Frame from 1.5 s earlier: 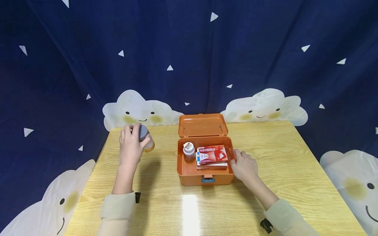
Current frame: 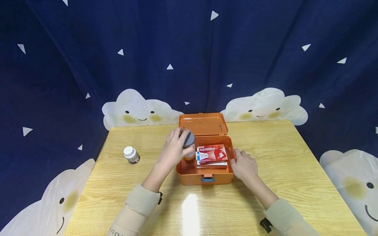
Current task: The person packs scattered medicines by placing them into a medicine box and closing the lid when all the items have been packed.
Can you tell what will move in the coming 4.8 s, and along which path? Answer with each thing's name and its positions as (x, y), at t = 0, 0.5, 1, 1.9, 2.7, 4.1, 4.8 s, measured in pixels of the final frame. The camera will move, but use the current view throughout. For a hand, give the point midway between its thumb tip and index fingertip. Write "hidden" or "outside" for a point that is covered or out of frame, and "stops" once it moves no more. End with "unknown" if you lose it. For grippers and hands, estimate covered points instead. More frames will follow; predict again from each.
amber jar with gray lid: (189, 145) (191, 153) (191, 158) (190, 162) stops
left hand: (193, 138) (196, 148) (195, 153) (196, 158) (196, 159) (190, 147) (159, 136)

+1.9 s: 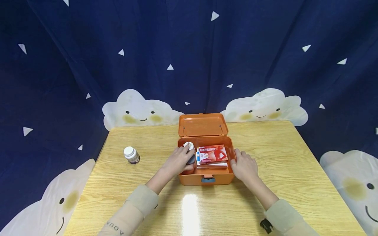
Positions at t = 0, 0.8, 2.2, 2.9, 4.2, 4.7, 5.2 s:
left hand: (196, 158) (196, 159) (190, 147) (159, 136) (137, 147) (135, 149) (134, 149)

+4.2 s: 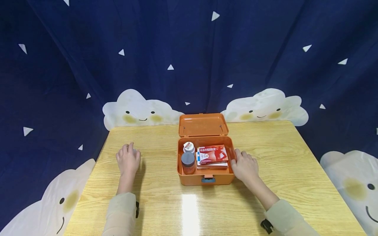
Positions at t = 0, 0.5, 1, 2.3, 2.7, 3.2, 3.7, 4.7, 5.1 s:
small pill bottle with plain white cap: hidden (135, 152) (135, 153) (138, 153) (144, 148) (155, 141) (169, 138) (198, 145) (205, 153)
left hand: (137, 147) (135, 149) (134, 149) (138, 148) (144, 142) (156, 134) (170, 131) (200, 138) (208, 146)

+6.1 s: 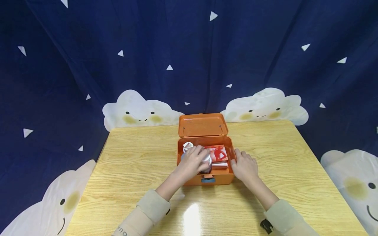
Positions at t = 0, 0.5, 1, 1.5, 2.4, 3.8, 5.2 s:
small pill bottle with plain white cap: (207, 163) (206, 165) (205, 167) (204, 168) (202, 169) stops
left hand: (211, 157) (211, 162) (209, 164) (208, 166) (206, 170) (205, 152) (182, 128)

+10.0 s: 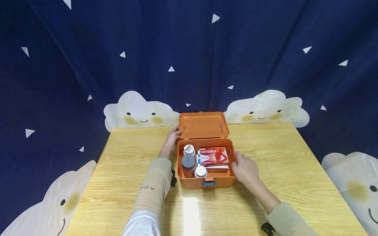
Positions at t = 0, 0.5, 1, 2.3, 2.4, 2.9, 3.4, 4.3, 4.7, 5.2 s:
hinged lid of orange medicine box: (204, 125) (203, 123) (203, 121) (203, 118) (203, 118) (203, 118) (205, 121) (206, 126) (207, 127) (207, 130)
left hand: (183, 127) (182, 127) (181, 125) (180, 122) (180, 122) (178, 113) (179, 110) (182, 121) (182, 124) (184, 126)
right hand: (236, 158) (236, 158) (236, 158) (236, 158) (236, 158) (236, 158) (236, 158) (239, 137) (240, 118) (233, 119)

